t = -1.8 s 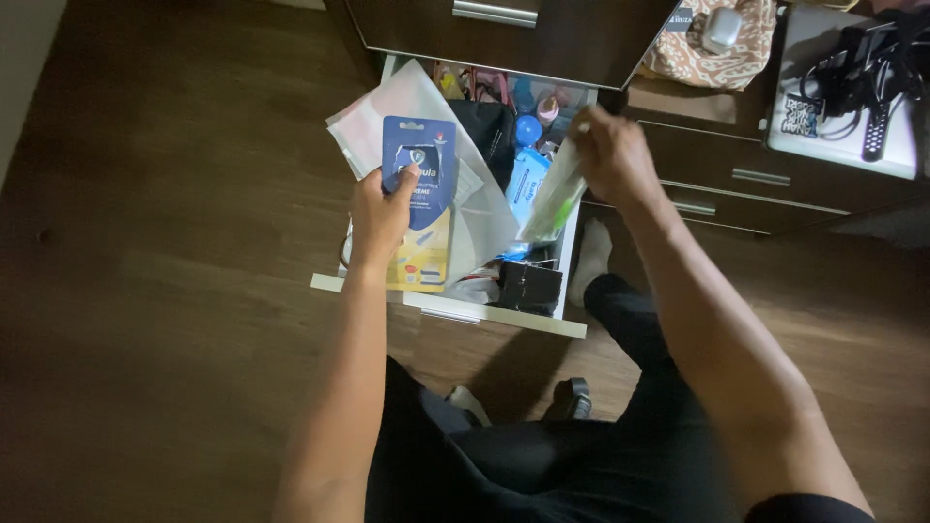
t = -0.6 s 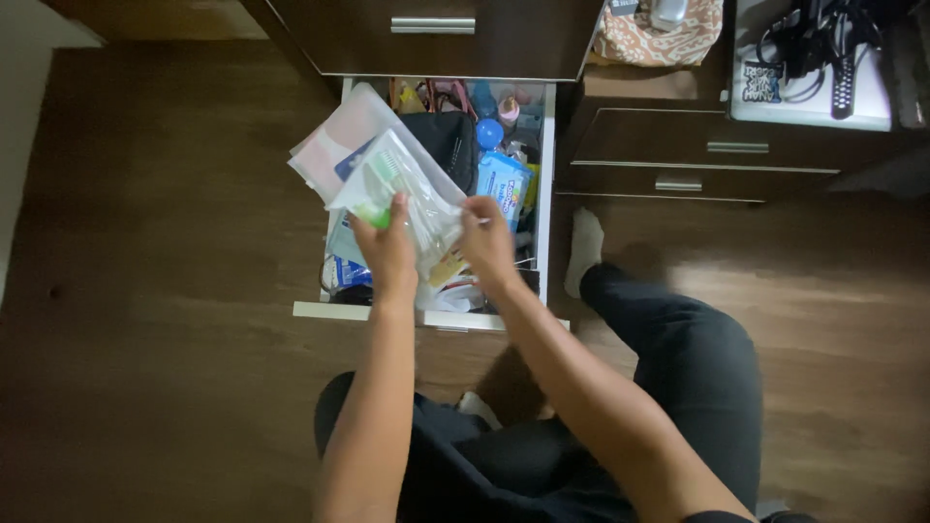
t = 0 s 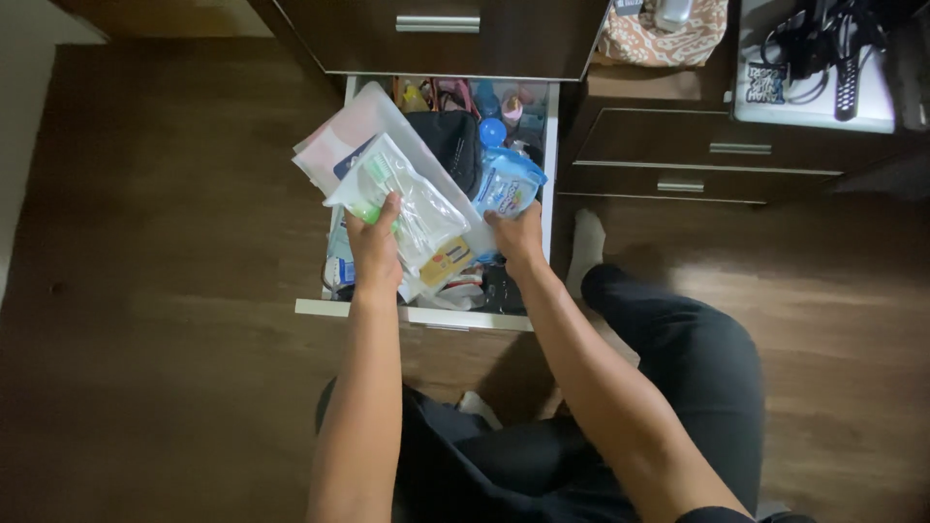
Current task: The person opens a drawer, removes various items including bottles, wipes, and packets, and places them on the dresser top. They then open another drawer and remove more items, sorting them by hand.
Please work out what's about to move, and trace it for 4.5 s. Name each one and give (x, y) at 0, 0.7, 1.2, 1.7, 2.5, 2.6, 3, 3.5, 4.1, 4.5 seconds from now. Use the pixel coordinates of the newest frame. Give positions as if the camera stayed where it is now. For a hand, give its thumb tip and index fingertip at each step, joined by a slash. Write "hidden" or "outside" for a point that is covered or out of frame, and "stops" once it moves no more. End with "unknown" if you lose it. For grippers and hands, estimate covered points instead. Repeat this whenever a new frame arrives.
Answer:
clear bag with green toothbrush: (398, 202) (401, 197) (392, 203) (390, 210) (395, 215) (391, 216) (395, 220) (400, 223) stops
blue baby wipes pack: (507, 190) (542, 92) (380, 225) (356, 227) (371, 224) (371, 226) (379, 227) (394, 227) (405, 224) (409, 224)
black squeeze tube: hidden hidden hidden hidden (566, 152) (573, 148) (579, 129) (534, 164) (518, 190) (521, 190)
left hand: (404, 191)/(364, 178) (392, 187)/(380, 169) (386, 204)/(368, 189) (359, 205)/(340, 196) (379, 201)/(356, 186) (379, 201)/(354, 186) (377, 203)/(355, 189) (380, 202)/(360, 192) (380, 200)/(365, 194) (382, 202)/(371, 197)
right hand: (485, 208)/(513, 205) (562, 95)/(562, 79) (386, 209)/(404, 174) (525, 202)/(515, 193) (575, 146)/(573, 151) (580, 143)/(577, 148) (587, 138)/(590, 128) (543, 176)/(545, 157) (526, 203)/(522, 183) (523, 206)/(519, 195)

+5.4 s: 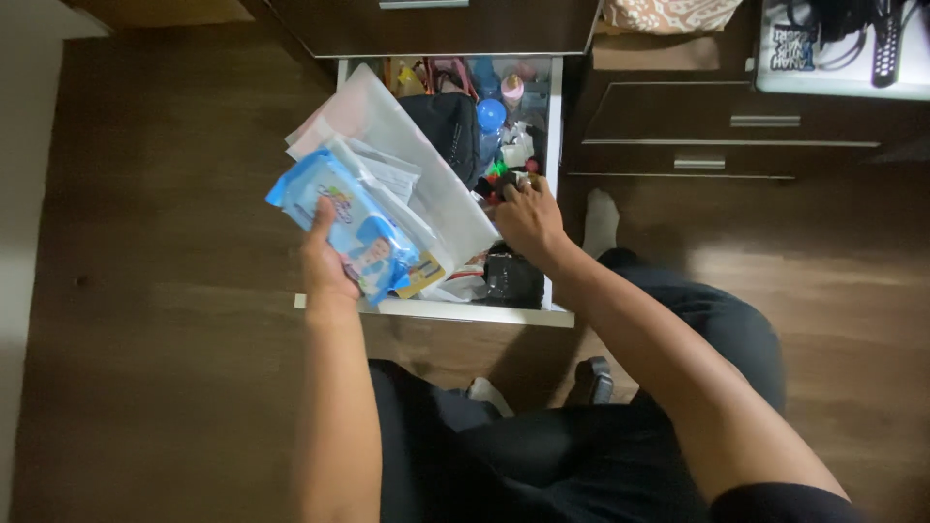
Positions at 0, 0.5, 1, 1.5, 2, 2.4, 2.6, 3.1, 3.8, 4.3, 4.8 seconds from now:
translucent pinkish plastic sleeve: (395, 167) (385, 170) (388, 173) (391, 166) (385, 157) (376, 152) (378, 153) (382, 158) (365, 153) (352, 149) (352, 149)
blue and yellow Formula pack: hidden hidden hidden hidden hidden hidden hidden hidden (393, 184) (399, 161) (399, 161)
clear bag with green toothbrush: (372, 215) (381, 219) (386, 221) (389, 213) (381, 194) (370, 188) (367, 190) (364, 196) (368, 185) (382, 211) (382, 211)
blue baby wipes pack: (344, 224) (364, 226) (371, 227) (376, 217) (385, 194) (377, 189) (377, 191) (366, 198) (389, 189) (427, 215) (427, 215)
small blue and white tube: hidden (506, 186) (537, 160) (507, 215) (506, 200) hidden hidden hidden hidden hidden hidden
white tube with green dots: hidden hidden hidden hidden hidden hidden hidden hidden (532, 127) (482, 173) (439, 175)
left hand: (326, 194)/(335, 196) (357, 199)/(351, 195) (370, 195)/(350, 185) (374, 187)/(352, 177) (388, 162)/(350, 154) (383, 152)/(344, 146) (380, 153)/(346, 145) (376, 163)/(340, 150) (403, 153)/(364, 142) (415, 171)/(347, 152) (358, 187)/(358, 173)
right hand: (503, 216)/(506, 214) (508, 193)/(489, 176) (545, 149)/(530, 154) (505, 225)/(501, 206) (502, 233)/(498, 225) (495, 227)/(499, 219) (491, 227)/(501, 217) (500, 212)/(503, 206) (526, 141)/(541, 144) (480, 177)/(483, 179) (432, 183)/(436, 183)

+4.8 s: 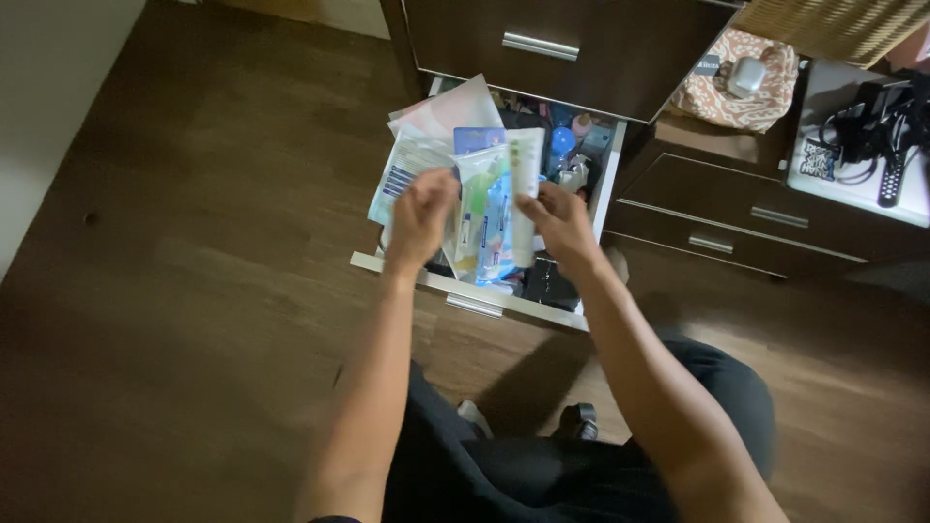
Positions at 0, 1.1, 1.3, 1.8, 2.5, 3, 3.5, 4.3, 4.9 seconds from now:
blue and yellow Formula pack: (480, 177) (480, 177) (480, 177) (480, 177) (480, 177) (480, 177) (446, 145) (445, 195) (403, 231)
clear bag with green toothbrush: (482, 208) (482, 208) (482, 208) (482, 208) (482, 208) (482, 208) (485, 188) (446, 241) (435, 265)
blue baby wipes pack: (498, 230) (504, 228) (504, 234) (506, 255) (624, 196) (616, 204) (632, 198) (480, 253) (420, 258)
white tube with green dots: (525, 193) (414, 175) (435, 177) (457, 186) (444, 177) (469, 183) (401, 162) (388, 211) (369, 245)
left hand: (456, 184)/(451, 175) (443, 192)/(418, 196) (456, 192)/(431, 196) (489, 209)/(446, 190) (470, 195)/(451, 192) (498, 211)/(459, 192) (449, 170)/(430, 174) (441, 216)/(425, 214) (415, 246)/(407, 241)
right hand: (519, 197)/(518, 200) (504, 219)/(534, 191) (510, 218)/(531, 199) (500, 260)/(504, 227) (677, 174)/(661, 180) (665, 177)/(653, 184) (683, 170)/(669, 182) (497, 204)/(489, 191) (463, 203)/(459, 194)

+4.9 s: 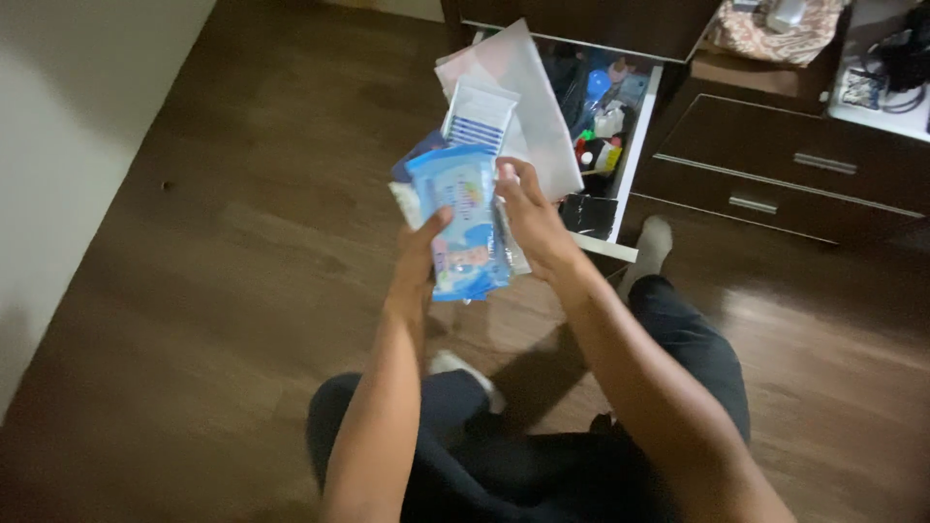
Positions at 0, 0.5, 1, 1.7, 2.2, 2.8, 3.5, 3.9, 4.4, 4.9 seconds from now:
blue and yellow Formula pack: (443, 196) (428, 220) (357, 255) hidden hidden hidden hidden hidden (364, 288) (342, 286)
clear bag with green toothbrush: (477, 221) (455, 233) (375, 257) (351, 306) (374, 334) (371, 306) (343, 286) (372, 257) (397, 297) (360, 276)
blue baby wipes pack: (459, 222) (427, 231) (334, 262) (306, 328) (328, 358) (325, 329) (298, 290) (335, 254) (376, 276) (369, 255)
white tube with green dots: (410, 208) (387, 228) (303, 271) (285, 345) (316, 378) (311, 352) (274, 314) (329, 272) (367, 294) (323, 293)
left hand: (454, 210)/(446, 208) (411, 218)/(426, 215) (331, 257)/(342, 254) (302, 316)/(311, 307) (330, 352)/(342, 335) (323, 324)/(340, 318) (298, 285)/(306, 294) (343, 259)/(352, 259) (378, 285)/(370, 299) (349, 283)/(337, 283)
right hand: (506, 166)/(501, 161) (512, 213)/(515, 203) (461, 239)/(457, 214) (437, 206)/(438, 184) (430, 197)/(425, 181) (420, 248)/(418, 222) (410, 245)/(413, 227) (447, 233)/(455, 218) (474, 224)/(472, 204) (437, 173)/(447, 173)

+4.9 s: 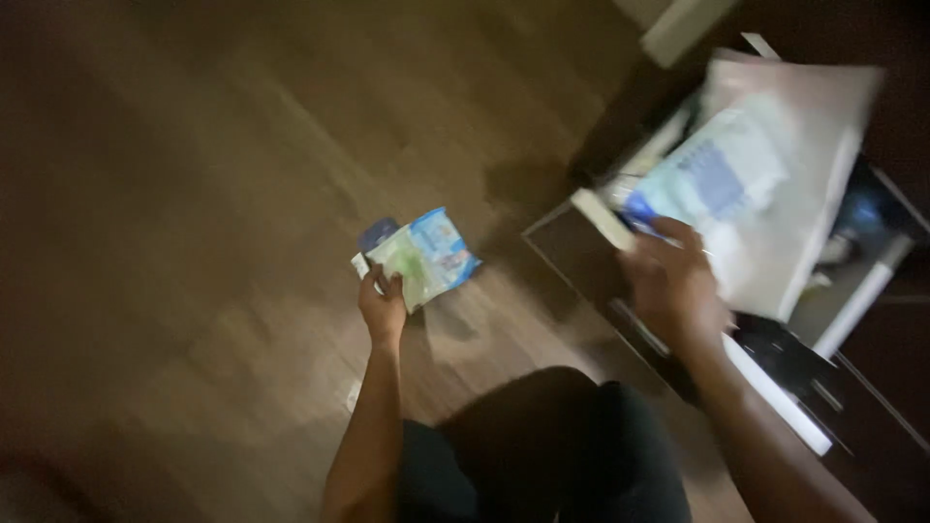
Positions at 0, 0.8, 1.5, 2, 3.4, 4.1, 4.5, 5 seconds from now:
translucent pinkish plastic sleeve: (777, 182) (700, 204) (383, 216) (316, 398) (325, 359) stops
clear bag with green toothbrush: (408, 267) (396, 288) stops
pale packet with blue stripes: (715, 174) (666, 207) (363, 235) (305, 393) hidden hidden hidden hidden
black zip pouch: (831, 250) (831, 250) (725, 181) (425, 233) (347, 366) stops
small blue and clear packet: (588, 241) (588, 241) (588, 241) (588, 241) (588, 241) (591, 199) (533, 152) (383, 341)
leaf-patterned fabric pouch: hidden hidden (654, 198) (654, 198) (654, 198) (681, 173) (627, 119) (414, 258)
left hand: (400, 275)/(383, 265) (693, 198)/(623, 144) (325, 206)/(296, 220) (283, 388)/(274, 397) (600, 233)/(587, 171) (582, 194)/(565, 174) (501, 161)/(502, 132) (380, 325)/(376, 283)
right hand: (632, 252)/(640, 258) (710, 247)/(735, 220) (751, 244)/(776, 226) (537, 298)/(543, 286) (674, 254)/(667, 177) (718, 215)/(720, 187) (707, 183)/(713, 156) (523, 269)/(494, 258)

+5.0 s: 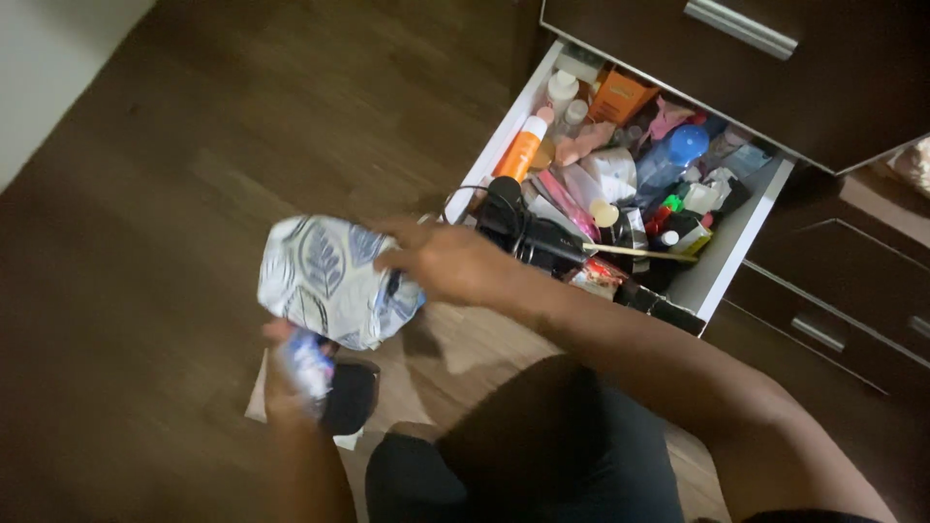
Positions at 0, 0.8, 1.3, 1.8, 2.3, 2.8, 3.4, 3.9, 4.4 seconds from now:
small blue and clear packet: (308, 366) (322, 366) (341, 357) hidden hidden hidden hidden hidden hidden
leaf-patterned fabric pouch: (339, 280) (333, 329) stops
clear Ovale bottle with cream cap: (590, 198) (590, 198) (590, 198) (590, 198) (657, 189) (711, 302) (856, 310) (832, 307) (735, 282)
thin wooden stick: (639, 253) (639, 253) (639, 253) (639, 253) (639, 253) (639, 253) (638, 308) (597, 299) (576, 293)
left hand: (305, 352)/(295, 315) (284, 365)/(296, 373) (298, 289)/(282, 284) (555, 237)/(560, 208) (579, 263)/(585, 236) (606, 301)/(632, 286) (645, 333)/(633, 329) (634, 318)/(615, 330) (613, 333)/(598, 335)
right hand: (408, 267)/(375, 265) (614, 147)/(592, 134) (590, 157)/(609, 142) (610, 277)/(612, 236) (670, 216)/(675, 193) (889, 352)/(893, 338) outside (864, 348)/(859, 290) (764, 328)/(735, 286)

